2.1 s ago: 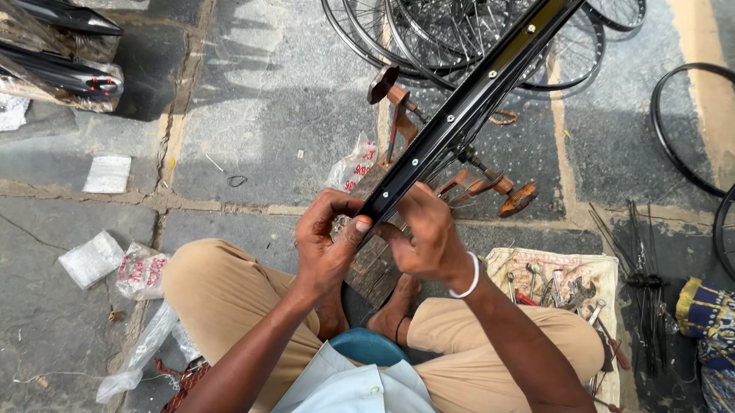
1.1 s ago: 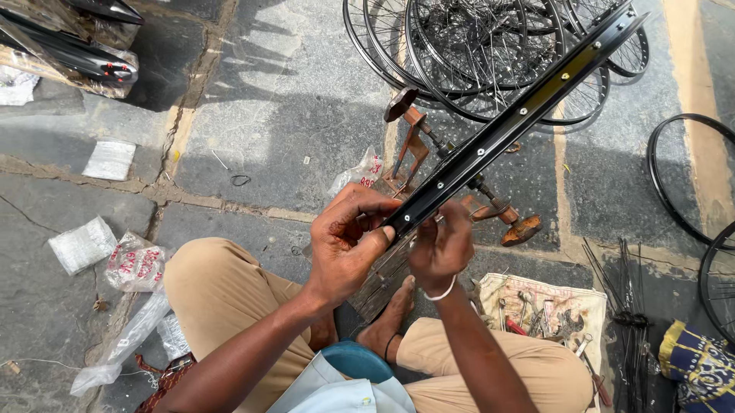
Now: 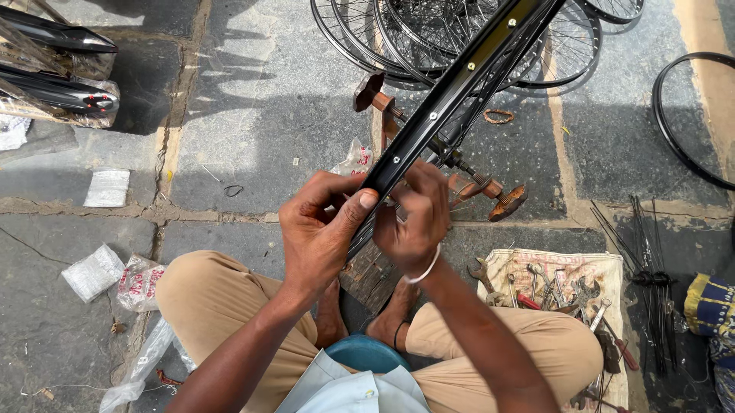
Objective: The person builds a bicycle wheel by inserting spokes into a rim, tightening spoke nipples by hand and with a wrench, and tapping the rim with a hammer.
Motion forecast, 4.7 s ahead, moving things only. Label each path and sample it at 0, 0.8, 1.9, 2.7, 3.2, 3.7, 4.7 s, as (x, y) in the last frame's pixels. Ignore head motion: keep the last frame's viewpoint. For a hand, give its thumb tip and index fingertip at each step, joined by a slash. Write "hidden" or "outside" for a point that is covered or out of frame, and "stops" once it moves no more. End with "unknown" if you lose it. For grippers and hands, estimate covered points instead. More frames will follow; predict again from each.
black spoked bicycle wheel: (446, 115) (461, 110) (443, 114) (415, 150) (406, 154) (407, 154) (404, 160)
left hand: (370, 196)/(366, 176) (366, 209)/(369, 181) (377, 187)/(381, 171) (302, 246)/(309, 245) (350, 269)/(341, 255) (348, 271)/(341, 261) (345, 266)/(333, 256)
right hand: (387, 190)/(398, 186) (403, 187)/(403, 180) (375, 202)/(385, 185) (376, 238)/(393, 259) (376, 239)/(395, 264) stops

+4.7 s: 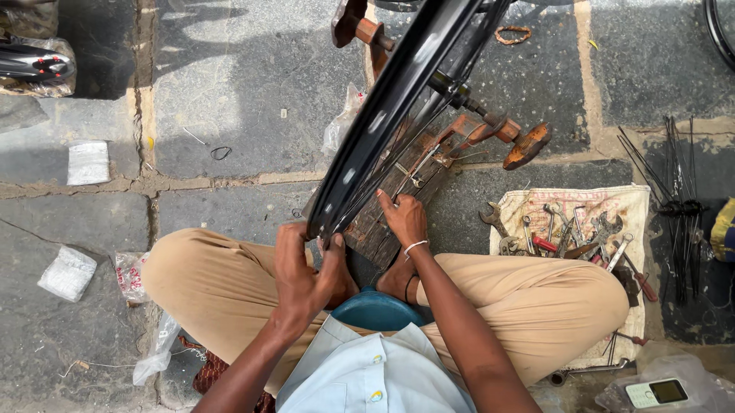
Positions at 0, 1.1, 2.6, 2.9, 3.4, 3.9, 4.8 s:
black spoked bicycle wheel: (396, 101) (430, 33) (443, 37) (445, 35) (421, 77) (404, 94) (404, 100)
left hand: (337, 235)/(323, 225) (356, 204)/(334, 158) (370, 205)/(345, 155) (374, 194)/(347, 128) (308, 198)/(321, 177) (310, 228)/(304, 207) (346, 237)/(338, 225)
right hand: (378, 192)/(402, 217) (345, 187)/(333, 146) (352, 167)/(358, 129) (357, 192)/(382, 156) (447, 157)/(439, 161) (381, 191)/(400, 209) (381, 192)/(403, 215)

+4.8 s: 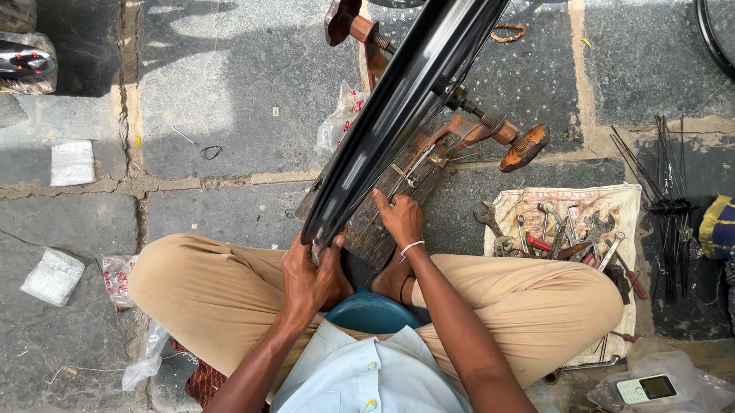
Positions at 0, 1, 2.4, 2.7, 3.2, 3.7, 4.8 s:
black spoked bicycle wheel: (396, 101) (401, 104) (418, 88) (485, 52) (530, 26) outside outside
small round spoke wrench: hidden hidden hidden hidden (643, 97) (615, 65) (632, 30)
rusty orange truing stand knob: (524, 149) (524, 149) (524, 149) (524, 149) (599, 139) (585, 106) (595, 85)
left hand: (339, 241)/(330, 229) (369, 219)/(329, 163) (332, 244)/(317, 217) (377, 233)/(349, 187) (422, 183)/(422, 138) (415, 129)/(426, 100) (439, 178)/(423, 126)
right hand: (373, 192)/(395, 216) (374, 196)/(398, 220) (396, 218)/(402, 226) (509, 185)/(496, 188) (616, 78)/(597, 85) (598, 46)/(588, 61) (613, 40)/(604, 55)

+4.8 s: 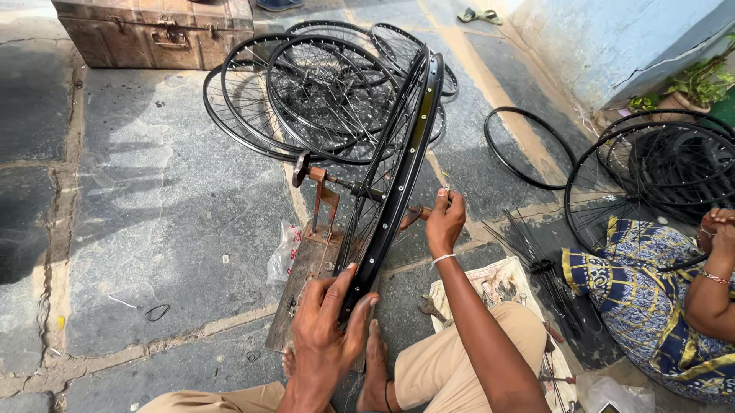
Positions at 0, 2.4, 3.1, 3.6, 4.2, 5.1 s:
black spoked bicycle wheel: (390, 184) hidden (435, 278) (413, 207) stops
hammer with gray handle: hidden (523, 373) (501, 377) (414, 388) outside (455, 367)
short metal tube: hidden hidden hidden (520, 411) (504, 356) (306, 286)
small round spoke wrench: (444, 190) (374, 345) stops
rusty orange truing stand knob: (442, 218) hidden hidden hidden hidden (508, 250)
right hand: (443, 190)/(443, 198) (499, 386)/(513, 387) (472, 404)/(476, 405) (523, 401)/(534, 405) (504, 367)/(515, 353) (450, 390)/(436, 364)

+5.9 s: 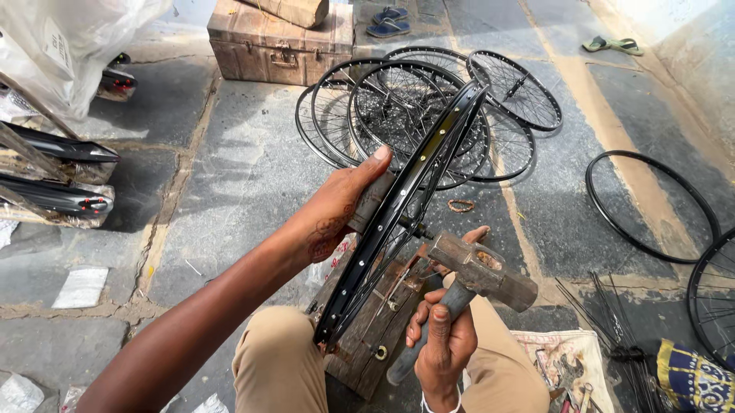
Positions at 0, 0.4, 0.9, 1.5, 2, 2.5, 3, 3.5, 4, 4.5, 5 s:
hammer with gray handle: (457, 298) (450, 288) (451, 287) (428, 275) (484, 305) (450, 280) (459, 289) (432, 274) (423, 285) (549, 372) (533, 391)
short metal tube: (371, 201) (375, 199) (376, 185) (362, 189) (359, 189) (360, 189) (360, 197) (359, 201) (355, 208) (336, 214) (379, 355)
left hand: (382, 151)/(395, 194) (373, 151)/(390, 191) (361, 142)/(391, 174) (375, 176)/(377, 178) (366, 173)/(371, 176) (367, 170)/(373, 170) (363, 179)/(370, 179) (358, 183)/(368, 184) (356, 193)/(366, 192) (353, 201)/(363, 200) (402, 358)/(410, 335)
right hand: (442, 309)/(428, 299) (431, 300)/(423, 292) (433, 297)/(422, 292) (410, 288)/(402, 289) (458, 305)/(447, 303) (429, 287)/(416, 291) (437, 296)/(427, 294) (416, 284)/(404, 293) (406, 296)/(397, 299) (544, 364)/(509, 355) (461, 364)/(479, 341)

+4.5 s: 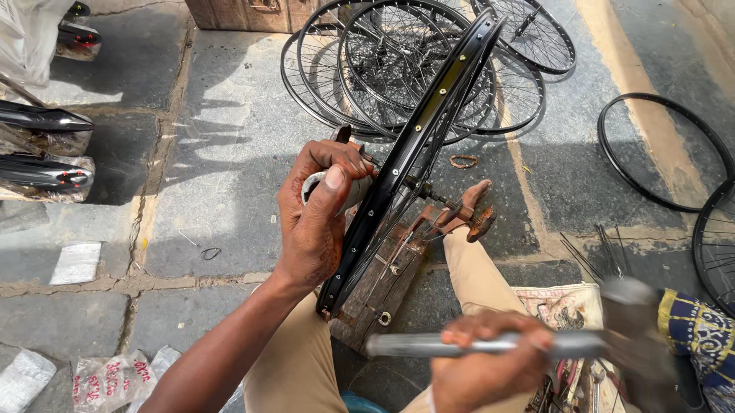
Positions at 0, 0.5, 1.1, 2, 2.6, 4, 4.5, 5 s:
black spoked bicycle wheel: (408, 166) (408, 166) (408, 166) (447, 181) (400, 148) (390, 171) (387, 179) (387, 179)
hammer with gray handle: (551, 344) (534, 364) (492, 362) hidden hidden hidden hidden hidden
short metal tube: (320, 189) (373, 337) (477, 348) hidden hidden hidden hidden hidden
rusty orange truing stand knob: (480, 224) (480, 224) (480, 224) (480, 224) (468, 203) (450, 194) (448, 197) (452, 204)
left hand: (338, 175)/(350, 172) (397, 340)/(405, 314) (442, 293)/(425, 248) (387, 200)/(380, 140) (378, 210)/(363, 144) (351, 256)/(335, 193) (309, 163)/(332, 156) (352, 137)/(338, 153)
right hand: (546, 337)/(509, 328) (460, 340)/(478, 315) (469, 350)/(481, 350) (485, 233)/(496, 221) (477, 213)/(475, 214) (474, 215)/(471, 222) (472, 216)/(470, 220) (459, 227)/(467, 228)

